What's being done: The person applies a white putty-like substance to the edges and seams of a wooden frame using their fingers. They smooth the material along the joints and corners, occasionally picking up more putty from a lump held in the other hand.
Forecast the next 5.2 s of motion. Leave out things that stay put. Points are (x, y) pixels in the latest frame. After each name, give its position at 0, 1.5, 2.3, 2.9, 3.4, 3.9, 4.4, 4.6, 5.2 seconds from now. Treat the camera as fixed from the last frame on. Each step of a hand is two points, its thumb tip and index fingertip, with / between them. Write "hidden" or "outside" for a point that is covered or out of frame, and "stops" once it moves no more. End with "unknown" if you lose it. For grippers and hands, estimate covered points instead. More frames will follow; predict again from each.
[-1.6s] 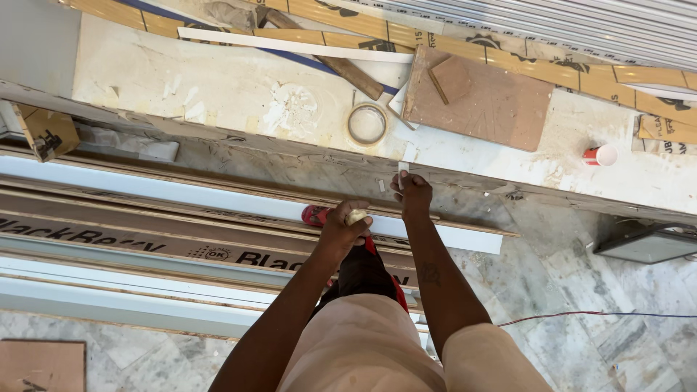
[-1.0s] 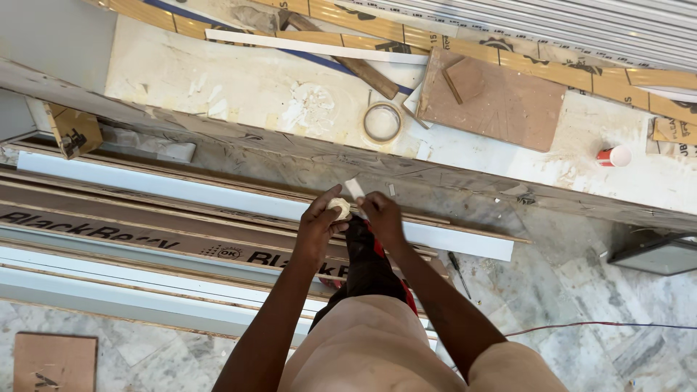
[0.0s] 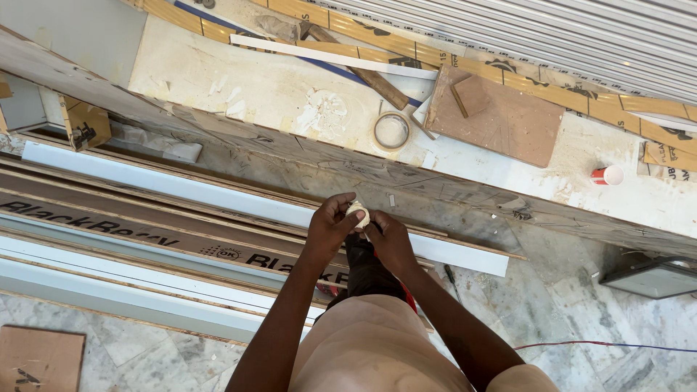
crumpled ball of masking tape: (358, 213) (366, 225) (352, 225) (353, 230) (337, 222) (327, 236) (298, 251) (289, 249) (319, 203)
short strip of masking tape: hidden hidden (406, 171) (395, 179) (363, 210) hidden hidden hidden hidden
left hand: (360, 212)/(355, 197) (370, 220)/(375, 217) (357, 220)/(360, 214) (359, 225)/(361, 218) (343, 223)/(343, 212) (333, 237)/(331, 219) (315, 253)/(306, 239) (311, 245)/(298, 241) (334, 200)/(325, 194)
right hand: (365, 226)/(360, 220) (413, 168)/(416, 161) (416, 172)/(405, 183) (394, 182)/(394, 186) (365, 215)/(368, 214) (341, 242)/(340, 229) (339, 296)/(323, 256) (375, 222)/(367, 215) (429, 164)/(427, 162)

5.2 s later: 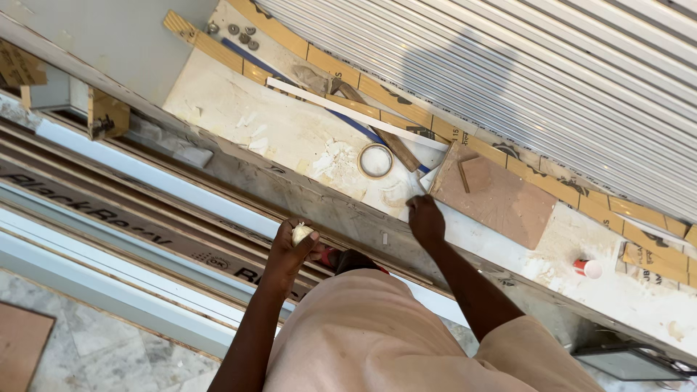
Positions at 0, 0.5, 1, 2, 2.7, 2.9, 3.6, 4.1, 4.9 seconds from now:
crumpled ball of masking tape: (302, 233) (307, 225) (317, 252) (326, 260) (323, 256) (322, 256) (318, 259) (308, 257) (307, 262)
short strip of masking tape: hidden hidden hidden hidden (377, 205) (374, 207) (380, 204) (389, 208) (331, 239)
left hand: (315, 233)/(309, 225) (319, 222)/(315, 217) (325, 254)/(325, 247) (328, 254)/(331, 252) (325, 250)/(329, 248) (323, 250)/(326, 248) (319, 253)/(322, 249) (310, 254)/(316, 246) (305, 264)/(305, 240)
right hand: (411, 208)/(411, 205) (409, 209)/(410, 204) (397, 210)/(398, 202) (390, 196)/(392, 195) (377, 216)/(382, 215) (377, 219)/(380, 225) (381, 200)/(378, 204) (389, 211)/(387, 212) (334, 241)/(341, 243)

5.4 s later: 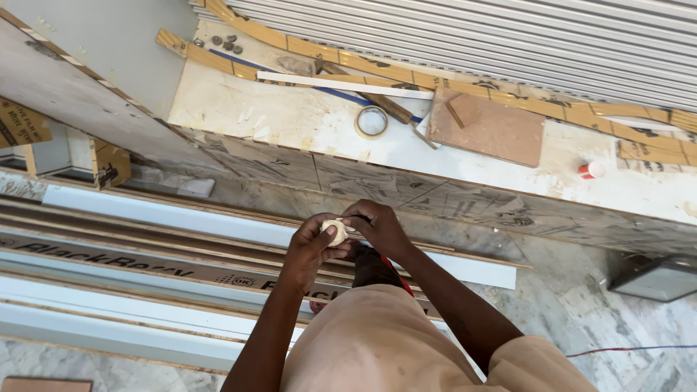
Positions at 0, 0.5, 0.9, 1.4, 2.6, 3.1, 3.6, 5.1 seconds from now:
crumpled ball of masking tape: (334, 232) (302, 257) (284, 262) (271, 246) (305, 248) (314, 245) (319, 262) hidden
grey marble-patterned cabinet door: (367, 183) (367, 183) (367, 183) (367, 183) (367, 183) (367, 183) (367, 183) (386, 184)
left hand: (333, 227)/(337, 220) (308, 244)/(303, 244) (294, 246)/(293, 250) (272, 237)/(271, 230) (302, 238)/(301, 239) (309, 232)/(311, 231) (319, 248)/(320, 249) (333, 189)/(333, 166)
right hand: (346, 222)/(345, 218) (340, 267)/(339, 264) (354, 263)/(355, 258) (358, 231)/(354, 227) (338, 198)/(345, 192) (370, 208)/(373, 207) (393, 176)/(396, 181) (398, 205)/(398, 207)

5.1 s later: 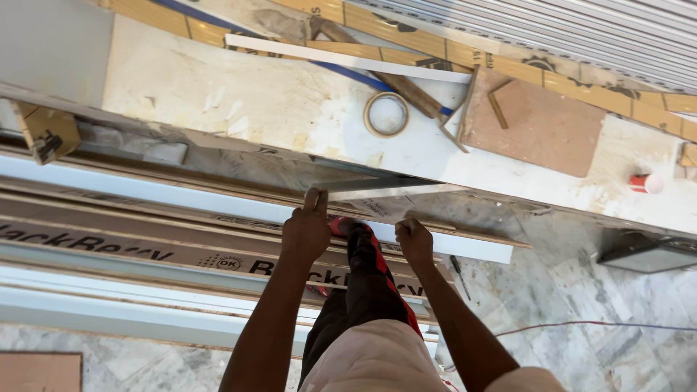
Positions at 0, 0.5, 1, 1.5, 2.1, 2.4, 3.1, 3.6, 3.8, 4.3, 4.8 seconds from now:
grey marble-patterned cabinet door: (383, 189) (379, 193) (377, 193) (372, 195) stops
left hand: (321, 225)/(322, 192) (320, 231)/(323, 195) (317, 232)/(324, 199) (318, 234)/(326, 202) (329, 215)/(335, 202) (330, 222)/(331, 208) stops
right hand: (399, 226)/(398, 226) (401, 171)/(405, 161) (414, 170)/(407, 161) (411, 172)/(409, 159) (414, 175)/(408, 161) (417, 169)/(409, 156) (418, 168)/(412, 148) stops

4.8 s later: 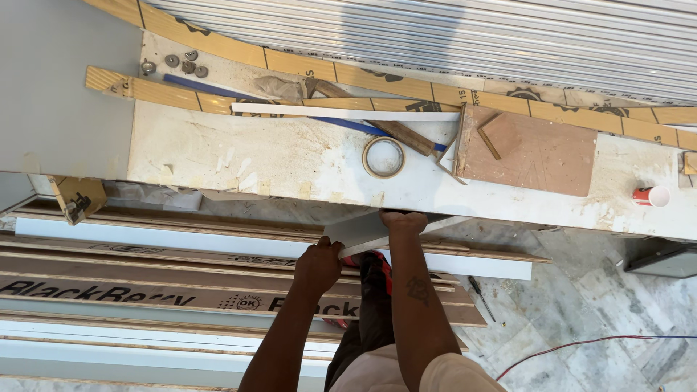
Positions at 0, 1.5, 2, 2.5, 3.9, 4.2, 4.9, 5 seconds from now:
grey marble-patterned cabinet door: (376, 231) (375, 233) (377, 232) (399, 226) (372, 229) stops
right hand: (421, 202)/(412, 184) (416, 206)/(410, 188) (411, 204)/(406, 190) (376, 214)/(371, 214) (382, 191)/(390, 193) (388, 196)/(387, 191) (386, 203)/(382, 199) (386, 203)/(381, 200)

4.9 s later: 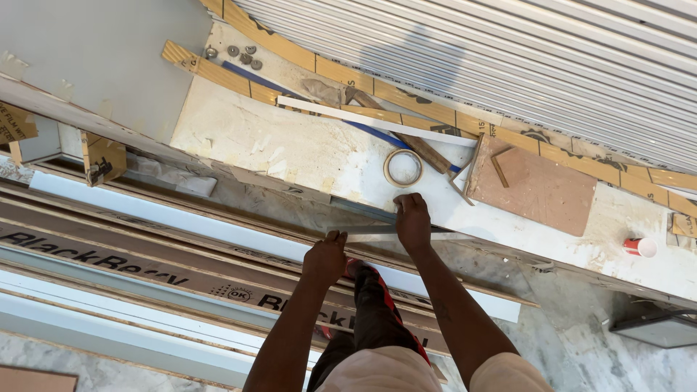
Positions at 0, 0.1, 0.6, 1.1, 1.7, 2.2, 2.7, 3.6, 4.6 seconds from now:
short strip of masking tape: hidden hidden hidden (384, 215) (374, 226) (342, 247) (331, 237) hidden hidden
grey marble-patterned cabinet door: (387, 233) (386, 232) (384, 231) (377, 231) (378, 234) (391, 232) (365, 236) (364, 234) (362, 241)
left hand: (340, 253)/(343, 232) (339, 254)/(342, 233) (339, 253)/(342, 232) (340, 253)/(342, 229) (347, 252)/(344, 229) (345, 237)/(336, 233) (342, 243)/(328, 214) (340, 241)/(339, 232) (341, 244)/(326, 220)
right hand: (401, 207)/(397, 202) (401, 206)/(397, 203) (393, 207)/(395, 205) (389, 237)/(386, 228) (384, 221)/(383, 223) (348, 232)/(347, 234) (363, 200)/(365, 195) (360, 201)/(362, 198) (350, 215)/(364, 202)

